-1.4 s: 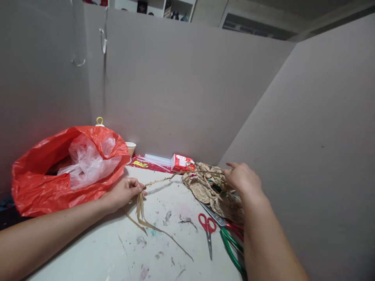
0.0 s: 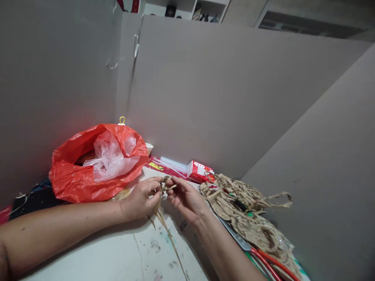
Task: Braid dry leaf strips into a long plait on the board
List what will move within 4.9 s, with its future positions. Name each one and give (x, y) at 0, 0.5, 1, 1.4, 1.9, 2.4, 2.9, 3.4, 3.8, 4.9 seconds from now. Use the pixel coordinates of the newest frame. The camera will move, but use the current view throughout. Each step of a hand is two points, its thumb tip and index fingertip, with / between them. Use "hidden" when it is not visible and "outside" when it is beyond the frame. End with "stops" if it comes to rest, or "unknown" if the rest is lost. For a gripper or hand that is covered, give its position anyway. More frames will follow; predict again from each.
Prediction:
dry leaf plait with loose ends: (164, 190) (161, 186) (162, 186) (162, 191) (167, 193) (176, 197) (171, 183) (168, 182) (170, 185) (171, 185)
left hand: (161, 192)/(162, 199) (159, 195)/(164, 195) (156, 201)/(166, 200) (157, 203)/(161, 206) (165, 207)/(162, 212) (179, 210)/(171, 211) (172, 192)/(172, 189) (171, 190)/(175, 191) (170, 194)/(173, 195) (172, 190)/(170, 189)
right hand: (172, 178)/(169, 182) (160, 187)/(160, 185) (164, 187)/(164, 185) (165, 182)/(168, 192) (176, 176)/(178, 184) (173, 172)/(176, 182) (169, 170)/(171, 168) unknown

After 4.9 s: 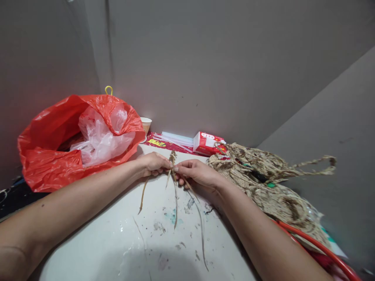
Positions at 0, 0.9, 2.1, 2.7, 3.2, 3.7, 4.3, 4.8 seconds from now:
wide dry leaf strip: hidden hidden hidden hidden hidden hidden (86, 202) (95, 197)
left hand: (174, 167)/(171, 167) (174, 168)/(172, 169) (172, 165)/(172, 164) (173, 168)/(175, 166) (175, 169)/(177, 167) (173, 171)/(176, 162) (118, 149)/(124, 150) (115, 181)/(116, 183)
right hand: (174, 171)/(176, 175) (175, 171)/(176, 177) (172, 160)/(174, 167) (170, 162)/(177, 171) (172, 163)/(176, 173) stops

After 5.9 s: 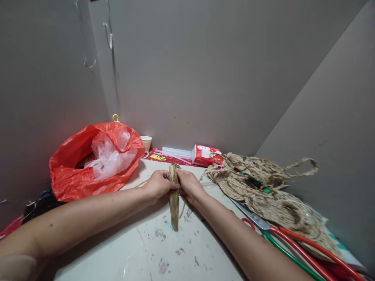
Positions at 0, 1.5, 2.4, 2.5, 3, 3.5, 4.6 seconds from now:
wide dry leaf strip: (174, 199) (180, 199) (183, 196) (183, 196) (183, 194) (184, 195) (174, 201)
left hand: (177, 188)/(177, 183) (137, 187)/(132, 190) (176, 185)/(173, 185) (177, 183)/(173, 184) (176, 178)/(173, 180) (180, 178)/(178, 178) (176, 178)/(174, 178)

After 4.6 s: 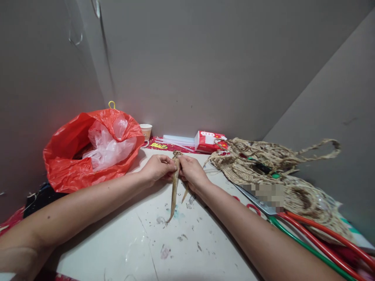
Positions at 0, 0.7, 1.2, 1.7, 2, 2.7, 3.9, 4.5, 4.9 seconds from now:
wide dry leaf strip: (175, 190) (183, 190) (185, 191) (183, 191) (184, 187) (182, 188) (179, 189) (178, 189) (181, 186)
left hand: (177, 166)/(175, 167) (181, 168)/(180, 170) (182, 172)/(179, 172) (180, 172)/(180, 173) (186, 176)/(182, 176) (161, 179)/(157, 179) (177, 166)/(176, 168) (175, 163)/(174, 165) (173, 162)/(175, 164)

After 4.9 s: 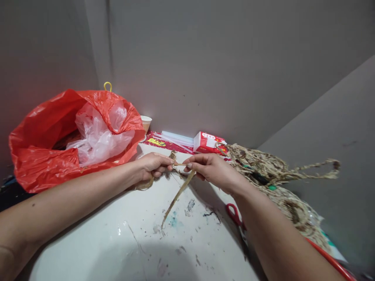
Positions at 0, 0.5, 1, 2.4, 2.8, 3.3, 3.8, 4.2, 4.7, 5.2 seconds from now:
wide dry leaf strip: (181, 191) (177, 193) (175, 195) (174, 197) (174, 197) (174, 198) (175, 198) (174, 200) (172, 205) (175, 197)
right hand: (186, 166)/(184, 168) (193, 160)/(190, 161) (175, 169)/(181, 173) (178, 169)/(178, 178) (185, 161)/(186, 168) (176, 166)/(179, 174) (179, 166)/(182, 172) (178, 168)/(177, 175) (175, 173)/(176, 173) (190, 166)/(195, 176)

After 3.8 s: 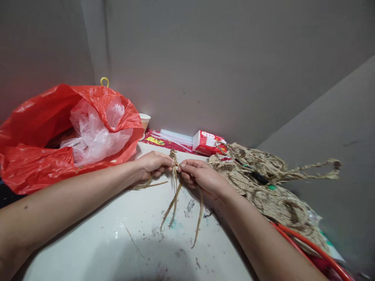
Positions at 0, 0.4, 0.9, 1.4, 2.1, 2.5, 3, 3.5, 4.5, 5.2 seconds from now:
wide dry leaf strip: (174, 199) (173, 201) (171, 206) (174, 198) (207, 169) hidden hidden hidden hidden hidden
left hand: (174, 165)/(175, 166) (177, 167)/(177, 168) (178, 165)/(175, 168) (172, 164)/(175, 165) (173, 164)/(175, 165) (174, 164)/(176, 164) (175, 164)/(176, 163) (174, 163)/(177, 164) (175, 169)/(181, 167) (173, 173)/(180, 175)
right hand: (178, 166)/(181, 172) (177, 167)/(176, 175) (174, 173)/(174, 173) (190, 165)/(195, 176) (206, 156)/(213, 165) (170, 166)/(177, 180) (172, 167)/(175, 179) (176, 164)/(175, 162) (172, 164)/(178, 174) (173, 167)/(182, 175)

